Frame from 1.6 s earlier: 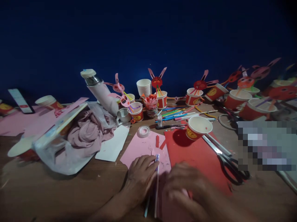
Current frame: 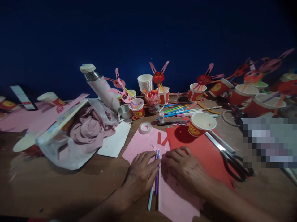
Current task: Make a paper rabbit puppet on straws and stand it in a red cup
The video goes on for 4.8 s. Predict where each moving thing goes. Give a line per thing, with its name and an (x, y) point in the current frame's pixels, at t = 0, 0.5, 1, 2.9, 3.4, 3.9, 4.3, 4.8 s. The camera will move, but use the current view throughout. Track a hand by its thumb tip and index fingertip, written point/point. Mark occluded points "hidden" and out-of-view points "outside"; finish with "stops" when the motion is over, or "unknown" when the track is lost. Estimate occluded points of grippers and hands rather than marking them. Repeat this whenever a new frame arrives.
roll of clear tape: (145, 128) (145, 128) (145, 128) (145, 128) (145, 128) (145, 128) (145, 127) (152, 134)
left hand: (155, 167)/(162, 161) (155, 168)/(162, 163) (155, 167)/(162, 162) (154, 166)/(161, 161) (155, 167)/(161, 161) (144, 147)/(148, 141) (149, 129)/(148, 121) (146, 134)/(151, 127)

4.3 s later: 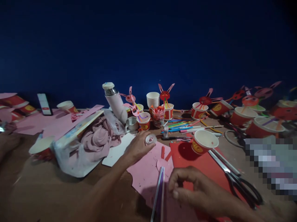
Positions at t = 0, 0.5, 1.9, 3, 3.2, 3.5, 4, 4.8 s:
roll of clear tape: (150, 140) (158, 147) (164, 160) (162, 157) (162, 156) (163, 159) stops
left hand: (154, 143)/(154, 134) (154, 147)/(157, 141) (161, 159)/(164, 153) (161, 160)/(161, 151) (164, 165)/(161, 148) (162, 168)/(165, 150) (159, 163)/(159, 150) (159, 168)/(161, 158)
right hand: (173, 193)/(174, 196) (169, 151)/(165, 147) (169, 166)/(164, 155) (170, 164)/(165, 161) (168, 165)/(165, 160) (165, 167)/(162, 165) (164, 169)/(159, 164) (162, 168)/(159, 170)

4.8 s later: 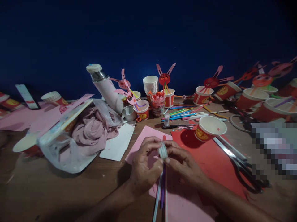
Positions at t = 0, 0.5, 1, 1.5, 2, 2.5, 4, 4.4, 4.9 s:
left hand: (160, 159)/(163, 150) (163, 158)/(163, 141) (164, 160)/(164, 144) (163, 158)/(161, 140) (163, 158)/(163, 142) (165, 164)/(170, 148) (159, 145)/(159, 146) (159, 155)/(159, 148) (165, 155)/(167, 151)
right hand: (164, 159)/(161, 162) (167, 159)/(163, 158) (167, 158)/(165, 160) (167, 158)/(164, 159) (169, 159)/(163, 157) (172, 157)/(170, 160) (167, 156)/(161, 150) (167, 155)/(161, 150) (170, 152)/(166, 152)

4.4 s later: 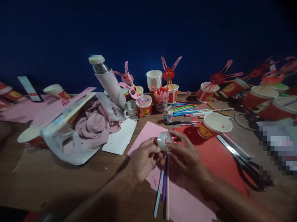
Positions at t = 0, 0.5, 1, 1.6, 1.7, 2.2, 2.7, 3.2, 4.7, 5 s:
roll of clear tape: (164, 141) (168, 141) (170, 142) (171, 143) (171, 144) (165, 144) (166, 145) (167, 144) (166, 150) (167, 149)
left hand: (162, 150)/(163, 143) (168, 151)/(171, 147) (172, 152)/(173, 149) (171, 153)/(171, 155) (171, 154)/(170, 155) (165, 141)/(164, 144) (165, 142)/(165, 145) (167, 148)/(167, 148) (167, 150)/(170, 148) (165, 157)/(171, 151)
right hand: (170, 150)/(165, 145) (173, 147)/(169, 148) (172, 149)/(171, 148) (174, 150)/(173, 151) (174, 151)/(173, 151) (169, 154)/(170, 150) (170, 154)/(171, 151) (169, 152)/(172, 151) (174, 149)/(168, 141) (174, 147)/(169, 140)

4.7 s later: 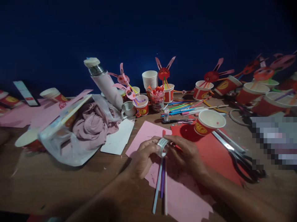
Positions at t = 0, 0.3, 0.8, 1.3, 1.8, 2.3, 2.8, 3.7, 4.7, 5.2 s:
roll of clear tape: (162, 147) (163, 147) (165, 145) (164, 152) (165, 153) (165, 152) (166, 155) (168, 152) (167, 155) (168, 152)
left hand: (163, 147)/(166, 145) (161, 154)/(166, 148) (160, 145)/(164, 143) (164, 153)/(167, 151) (163, 154)/(166, 154) (160, 156)/(164, 153) (161, 158)/(165, 155) (161, 158)/(167, 153) (164, 156)/(168, 157) (164, 156)/(167, 155)
right hand: (170, 146)/(164, 138) (170, 144)/(165, 138) (171, 143)/(167, 136) (166, 153)/(158, 145) (168, 154)/(161, 147) (166, 154)/(160, 149) (167, 156)/(161, 150) (168, 153)/(165, 148) (166, 158)/(161, 151) (169, 153)/(166, 150)

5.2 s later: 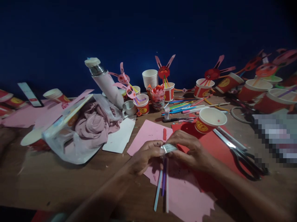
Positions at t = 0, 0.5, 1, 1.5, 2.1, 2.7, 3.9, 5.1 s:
roll of clear tape: (169, 149) (169, 150) (168, 151) (168, 153) (170, 149) (175, 159) (175, 156) (172, 154)
left hand: (164, 154)/(167, 153) (163, 156)/(168, 154) (161, 156)/(167, 152) (164, 155)/(168, 154) (170, 153)/(173, 153) (174, 163)/(177, 162) (170, 158)/(173, 158) (170, 154)/(168, 157)
right hand: (169, 150)/(166, 148) (170, 151)/(167, 148) (168, 153)/(165, 149) (167, 155)/(164, 152) (176, 149)/(171, 148) (182, 160)/(180, 158) (181, 158)/(180, 158) (177, 156)/(176, 156)

